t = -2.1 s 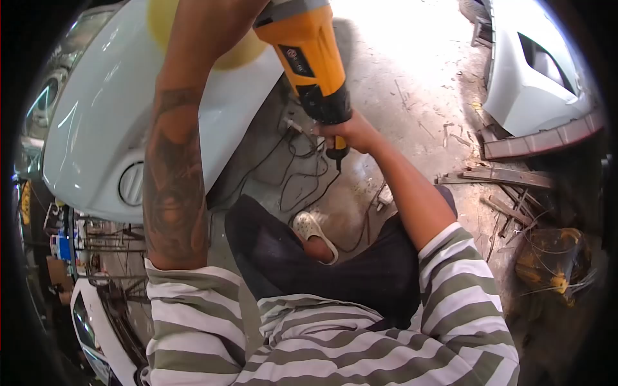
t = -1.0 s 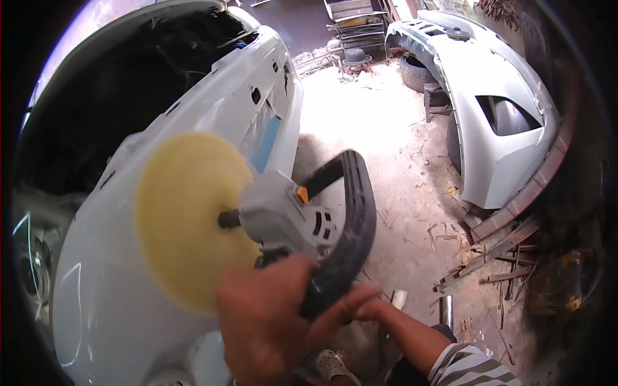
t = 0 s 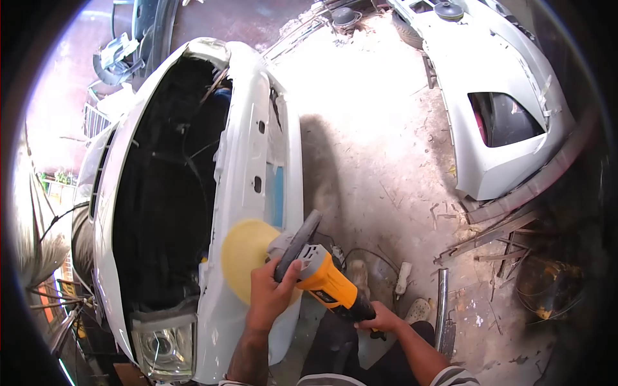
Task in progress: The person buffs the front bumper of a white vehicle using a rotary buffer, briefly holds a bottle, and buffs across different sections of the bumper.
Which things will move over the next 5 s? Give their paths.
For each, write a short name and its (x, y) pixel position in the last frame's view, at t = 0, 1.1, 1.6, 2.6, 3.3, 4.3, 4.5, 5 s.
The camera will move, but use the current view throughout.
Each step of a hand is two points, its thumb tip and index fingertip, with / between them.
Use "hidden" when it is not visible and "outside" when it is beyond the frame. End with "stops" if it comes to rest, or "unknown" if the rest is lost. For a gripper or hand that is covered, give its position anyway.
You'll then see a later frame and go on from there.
orange rotary buffer with yellow pad: (297, 259) (307, 112) (302, 89) (321, 108) (323, 109) (314, 113) stops
left hand: (301, 262)/(295, 267) (308, 68)/(304, 81) (301, 69)/(294, 74) (288, 99)/(284, 94) (309, 79)/(304, 78) (317, 69)/(312, 78) stops
right hand: (356, 331)/(356, 324) (374, 151)/(376, 152) (341, 142)/(345, 141) (343, 161)/(343, 153) (383, 170)/(382, 161) (375, 129)/(370, 134) (377, 139)/(372, 141) (379, 146)/(375, 146)

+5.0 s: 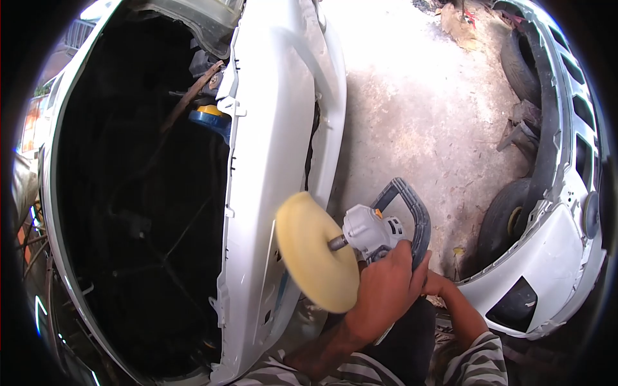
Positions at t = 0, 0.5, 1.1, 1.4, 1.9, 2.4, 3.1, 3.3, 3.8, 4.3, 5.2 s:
orange rotary buffer with yellow pad: (368, 232) (368, 234) (367, 226) (367, 223) (366, 234) (363, 241) (367, 225) (369, 235) (377, 203) (368, 235) (368, 224)
left hand: (427, 258)/(405, 255) (428, 256)/(406, 261) (427, 251)/(406, 252) (430, 247)/(409, 249) (429, 261)/(407, 261) (429, 269)/(409, 266) (432, 250)/(412, 251) (429, 258)/(411, 257) (436, 227)/(414, 230) (431, 256)/(408, 261) (432, 246)/(410, 253)
right hand: (410, 294)/(407, 279) (412, 298)/(404, 283) (409, 293)/(403, 276) (408, 295)/(400, 279) (408, 294)/(402, 274) (413, 298)/(407, 283) (408, 295)/(404, 279) (414, 301)/(409, 282) (419, 287)/(414, 267) (414, 302)/(408, 288) (415, 297)/(408, 281)

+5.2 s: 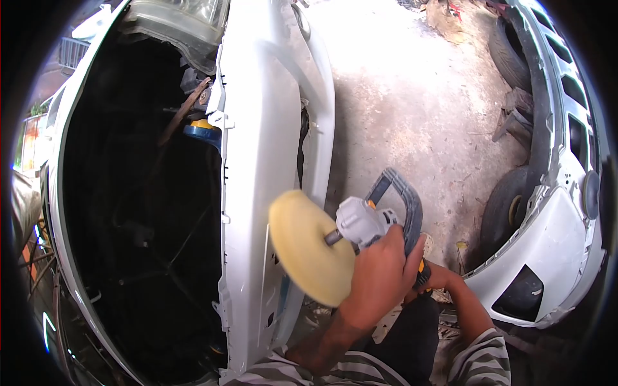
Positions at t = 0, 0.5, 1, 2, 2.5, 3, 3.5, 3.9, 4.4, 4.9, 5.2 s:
orange rotary buffer with yellow pad: (361, 223) (355, 233) (358, 128) (349, 206) (346, 235) (350, 244) (365, 211) (353, 312) (330, 345) (359, 289) (387, 212)
left hand: (421, 239)/(400, 247) (419, 251)/(401, 253) (429, 138)/(398, 141) (426, 237)/(399, 240) (418, 265)/(394, 269) (416, 279)/(392, 285) (395, 292)/(379, 279) (366, 372)/(360, 361) (362, 385)/(360, 376) (401, 337)/(393, 326) (434, 249)/(421, 248)
right hand: (416, 293)/(408, 277) (406, 304)/(400, 289) (398, 233)/(398, 227) (388, 288)/(381, 273) (402, 295)/(394, 282) (406, 300)/(399, 284) (412, 256)/(401, 221) (383, 327)/(366, 295) (352, 349)/(327, 324) (408, 288)/(374, 259) (441, 208)/(410, 189)

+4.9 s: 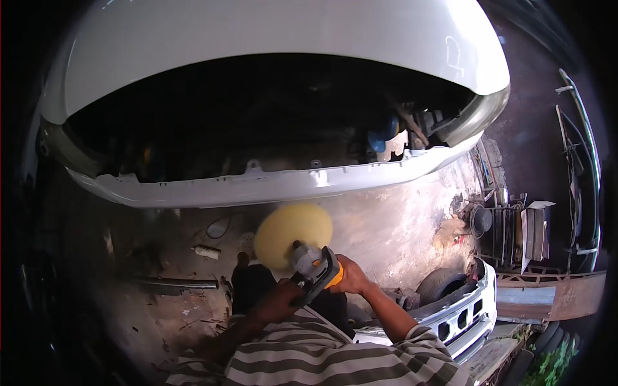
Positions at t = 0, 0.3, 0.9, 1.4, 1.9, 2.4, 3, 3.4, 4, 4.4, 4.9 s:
orange rotary buffer with yellow pad: (309, 262) (353, 252) (373, 225) (379, 222) (393, 221) (365, 225) (381, 218) (348, 226) (379, 221) (336, 234) (363, 226)
left hand: (303, 306)/(304, 296) (358, 288)/(350, 280) (375, 247)/(371, 243) (369, 247)/(368, 241) (381, 250)/(381, 243) (359, 251)/(357, 244) (374, 241)/(371, 237) (346, 253)/(345, 248) (375, 243)/(374, 238) (336, 261)/(337, 253) (363, 252)/(362, 248)
right hand: (331, 288)/(330, 260) (366, 278)/(364, 257) (374, 250)/(375, 235) (385, 247)/(386, 232) (398, 246)/(406, 227) (371, 250)/(373, 237) (384, 246)/(386, 234) (360, 251)/(361, 234) (377, 246)/(379, 233) (339, 254)/(341, 234) (364, 249)/(364, 231)

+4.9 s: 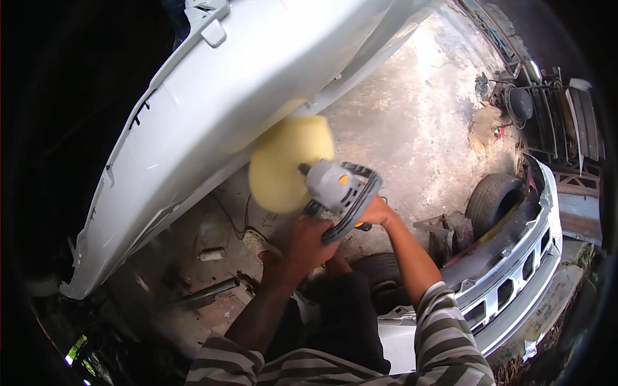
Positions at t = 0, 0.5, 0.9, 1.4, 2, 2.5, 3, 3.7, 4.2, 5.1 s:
orange rotary buffer with yellow pad: (329, 184) (333, 183) (266, 230) (209, 296) (197, 323) (217, 323) (225, 326) (246, 317) (251, 317) (235, 315)
white squeeze bottle: (211, 254) (211, 254) (211, 254) (211, 254) (211, 254) (211, 254) (211, 254) (211, 254) (210, 254) (160, 280)
left hand: (336, 238)/(332, 231) (333, 238)/(327, 232) (271, 284)/(268, 271) (209, 323)/(207, 320) (205, 325)/(206, 325) (219, 322)/(221, 322) (223, 321)/(227, 323) (245, 320)/(246, 321) (249, 322)/(249, 323) (242, 316)/(245, 318)
right hand: (347, 221)/(342, 186) (342, 216)/(342, 184) (290, 250)/(282, 212) (248, 270)/(261, 268) (149, 358)/(161, 357) (166, 361)/(171, 355) (174, 321)/(176, 315) (216, 261)/(217, 251) (217, 259)/(206, 249) (166, 285)/(170, 271)

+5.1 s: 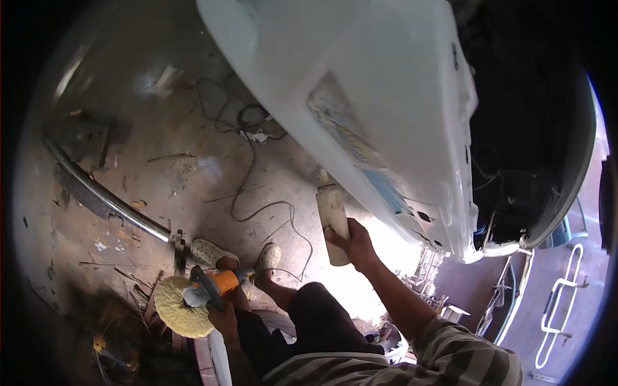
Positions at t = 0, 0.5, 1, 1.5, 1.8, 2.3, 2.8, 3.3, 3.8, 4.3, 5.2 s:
orange rotary buffer with yellow pad: (203, 291) (241, 292) (277, 266) (338, 253) (379, 271) (382, 284) (380, 253) (332, 222) (304, 216) (356, 241) (361, 248)
white squeeze bottle: (333, 222) (386, 249) (372, 288) (315, 306) (321, 295) hidden hidden hidden hidden hidden hidden
left hand: (226, 301)/(221, 304) (258, 306)/(255, 309) (285, 284)/(276, 280) (337, 258)/(335, 261) (378, 282)/(377, 285) (397, 316)/(396, 310) (361, 289)/(367, 282) (316, 267)/(315, 257) (306, 262)/(297, 253) (348, 266)/(343, 260) (355, 267)/(352, 268)
right hand: (327, 231)/(333, 225) (379, 253)/(377, 251) (368, 288)/(364, 291) (315, 303)/(311, 307) (333, 290)/(331, 293) (349, 328)/(349, 312) (357, 272)/(361, 267) (338, 257)/(347, 249) (318, 244)/(325, 230) (319, 251)/(329, 241) (335, 251)/(357, 244)

